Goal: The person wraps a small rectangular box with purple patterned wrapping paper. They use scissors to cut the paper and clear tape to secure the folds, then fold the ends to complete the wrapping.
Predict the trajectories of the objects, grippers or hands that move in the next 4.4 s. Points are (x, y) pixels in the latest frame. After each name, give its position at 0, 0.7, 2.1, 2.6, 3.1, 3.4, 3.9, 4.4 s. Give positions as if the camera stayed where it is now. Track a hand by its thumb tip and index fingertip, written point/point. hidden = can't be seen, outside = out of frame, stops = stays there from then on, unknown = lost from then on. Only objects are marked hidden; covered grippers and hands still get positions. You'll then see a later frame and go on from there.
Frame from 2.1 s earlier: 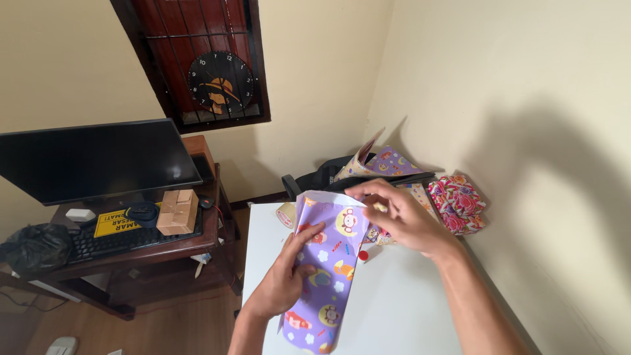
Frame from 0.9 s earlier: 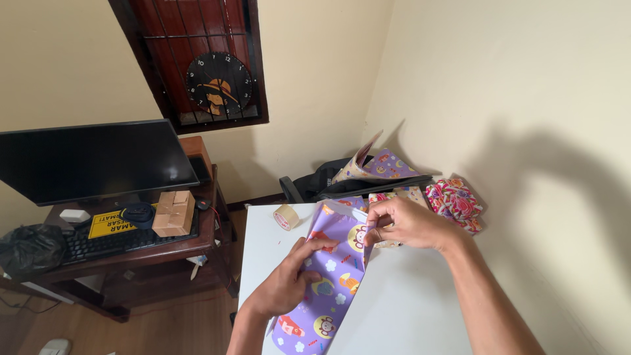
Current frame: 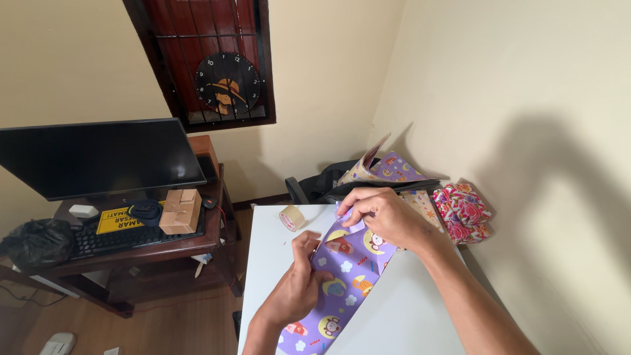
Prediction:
box in purple patterned wrapping paper: (337, 286) (340, 274) (326, 257) (329, 260) (332, 271) (331, 264) (321, 294) (322, 296)
left hand: (317, 273)/(324, 235) (319, 277)/(338, 249) (312, 266)/(313, 234) (307, 272)/(320, 241) (315, 278)/(328, 249) (313, 273)/(324, 244) (308, 290)/(324, 260) (318, 288)/(334, 261)
right hand: (363, 218)/(348, 221) (347, 241)/(343, 229) (340, 238)/(344, 231) (357, 220)/(347, 196) (353, 233)/(356, 226) (362, 229)/(356, 195) (370, 272)/(359, 249) (355, 269)/(356, 235)

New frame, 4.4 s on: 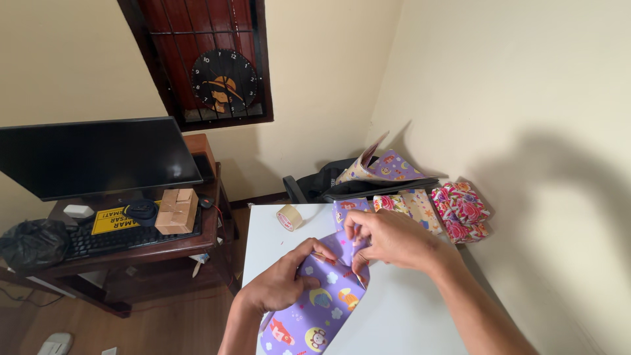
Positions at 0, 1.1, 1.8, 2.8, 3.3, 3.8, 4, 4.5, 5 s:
box in purple patterned wrapping paper: (319, 296) (344, 270) (345, 267) (335, 283) (334, 287) (334, 288) (334, 286) (334, 277) (336, 290)
left hand: (316, 288)/(332, 261) (315, 277)/(351, 247) (327, 274)/(344, 244) (326, 267)/(318, 245) (325, 269)/(319, 241) (329, 273)/(327, 241) (326, 271)/(326, 241) (316, 267)/(330, 236) (322, 260)/(317, 233)
right hand: (353, 269)/(354, 235) (357, 253)/(363, 243) (347, 242)/(356, 234) (346, 250)/(329, 238) (346, 252)/(329, 245) (350, 260)/(336, 252) (349, 262)/(338, 256) (348, 251)/(350, 258) (337, 260)/(327, 250)

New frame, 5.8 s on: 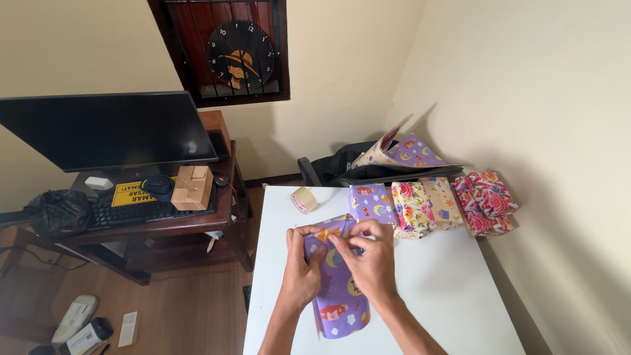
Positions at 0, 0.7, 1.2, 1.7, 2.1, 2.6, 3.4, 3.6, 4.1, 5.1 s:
box in purple patterned wrapping paper: (337, 277) (340, 285) (340, 290) (335, 283) (338, 275) (338, 275) (318, 263) (304, 259) (294, 251) (305, 235)
left hand: (322, 249)/(321, 233) (301, 264)/(305, 259) (305, 276)/(301, 284) (304, 282)/(300, 284) (303, 280)/(298, 281) (304, 276)/(301, 272) (292, 258)/(288, 256) (283, 253)/(280, 249) (287, 253)/(283, 249) (286, 245)/(282, 249)
right hand: (332, 243)/(348, 247) (314, 261)/(325, 240) (309, 276)/(314, 254) (309, 279)/(307, 255) (312, 277)/(310, 254) (315, 280)/(311, 255) (298, 200)/(303, 180) (286, 190)/(288, 186) (272, 183)/(275, 182) (295, 245)/(305, 239)

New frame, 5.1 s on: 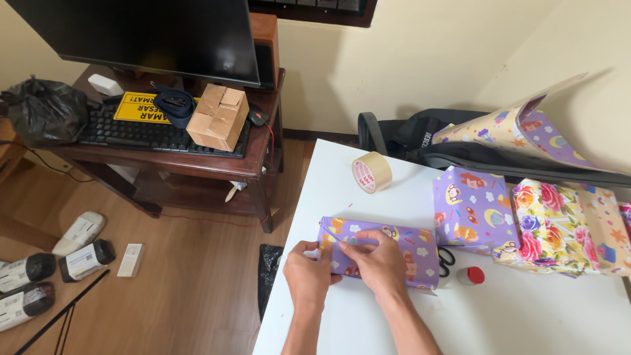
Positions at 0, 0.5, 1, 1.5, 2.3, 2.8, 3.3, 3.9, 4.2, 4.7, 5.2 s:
box in purple patterned wrapping paper: (379, 252) (380, 255) (379, 257) (384, 260) (395, 300) stops
roll of clear tape: (372, 173) (372, 173) (372, 173) (372, 173) (370, 172) (399, 210) (395, 277) (380, 287) (378, 287) (383, 286) (386, 288)
black-handled scissors: (443, 259) (443, 259) (443, 259) (443, 259) (443, 259) (443, 259) (443, 259) (431, 251) (437, 249) (447, 260) (433, 254)
left hand: (330, 245)/(321, 246) (330, 245)/(321, 247) (328, 246)/(318, 246) (331, 248)/(319, 249) (345, 243)/(339, 238) (364, 190)/(352, 192) (384, 232)/(385, 231) (388, 263)/(399, 238) (381, 259)/(392, 229) (379, 258)/(392, 227) (383, 262)/(393, 228)
right hand: (342, 247)/(357, 238) (338, 248)/(364, 252) (347, 231)/(361, 249) (356, 227)/(371, 238) (360, 171)/(377, 152) (391, 216)/(402, 185) (398, 293)/(398, 261) (447, 270)/(446, 262) (443, 262)/(445, 261) (447, 277)/(447, 262) (427, 269)/(430, 257)

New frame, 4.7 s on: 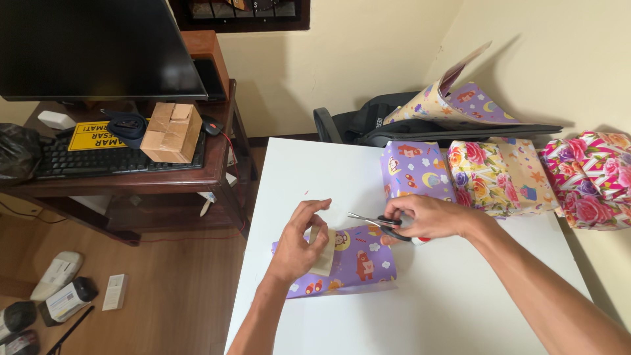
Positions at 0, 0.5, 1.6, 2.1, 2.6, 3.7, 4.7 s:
black-handled scissors: (381, 223) (366, 219) (384, 212) (349, 192) (371, 178) (358, 157) (333, 136)
left hand: (325, 232)/(332, 203) (328, 235)/(333, 203) (327, 235)/(333, 199) (328, 236)/(333, 199) (326, 237)/(335, 197) (325, 236)/(330, 194) (321, 232)/(326, 188)
right hand: (390, 241)/(391, 228) (370, 236)/(375, 227) (377, 223)/(380, 218) (336, 210)/(350, 201) (360, 194)/(372, 186) (354, 172)/(368, 172) (332, 152)/(347, 141)

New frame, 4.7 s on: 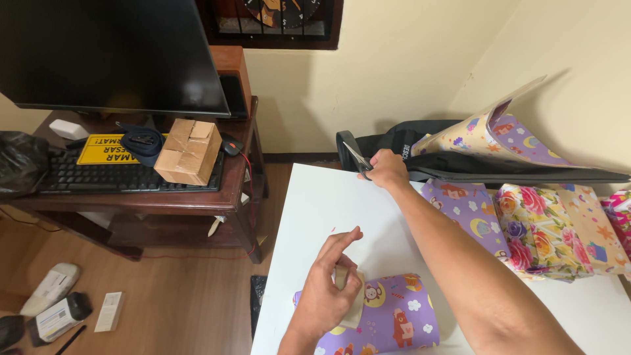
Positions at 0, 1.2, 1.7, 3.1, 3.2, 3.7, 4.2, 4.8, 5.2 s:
roll of clear tape: (350, 299) (348, 298) (348, 301) (342, 306) (339, 305) (330, 302) (335, 306) (341, 316) (339, 312)
black-handled scissors: (361, 161) (412, 255) (389, 256) hidden hidden (373, 245) stops
left hand: (353, 280)/(362, 229) (348, 275)/(356, 227) (352, 276)/(361, 229) (349, 281)/(320, 211) (344, 281)/(315, 211) (333, 276)/(281, 210) (332, 275)/(275, 221) (341, 292)/(287, 237) (343, 287)/(296, 234)
right hand: (358, 178)/(374, 166) (414, 267)/(416, 259) (391, 267)/(399, 253) (333, 218)/(329, 217) (330, 218)/(325, 216) (318, 211)/(315, 204) (314, 201)/(313, 197) (290, 218)/(299, 203) (308, 210)/(320, 188)

